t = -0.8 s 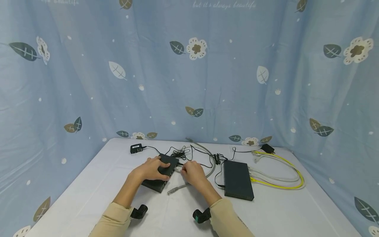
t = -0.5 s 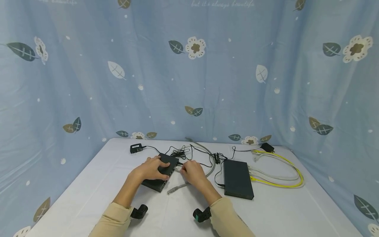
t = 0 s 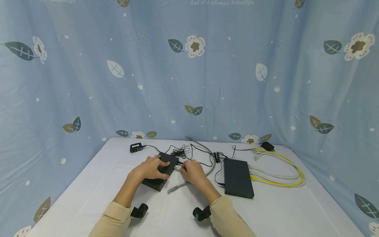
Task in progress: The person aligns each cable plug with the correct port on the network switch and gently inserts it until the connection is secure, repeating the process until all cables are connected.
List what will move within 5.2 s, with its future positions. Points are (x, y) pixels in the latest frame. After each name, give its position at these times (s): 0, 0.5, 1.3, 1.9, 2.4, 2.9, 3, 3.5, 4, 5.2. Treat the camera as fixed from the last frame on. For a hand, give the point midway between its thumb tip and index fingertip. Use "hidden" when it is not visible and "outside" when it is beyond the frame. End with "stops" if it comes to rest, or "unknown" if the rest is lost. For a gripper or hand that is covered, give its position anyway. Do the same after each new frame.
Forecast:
right hand: (179, 171) (179, 171) (180, 175) (180, 183) (178, 188) (180, 184) (180, 183) (182, 181) stops

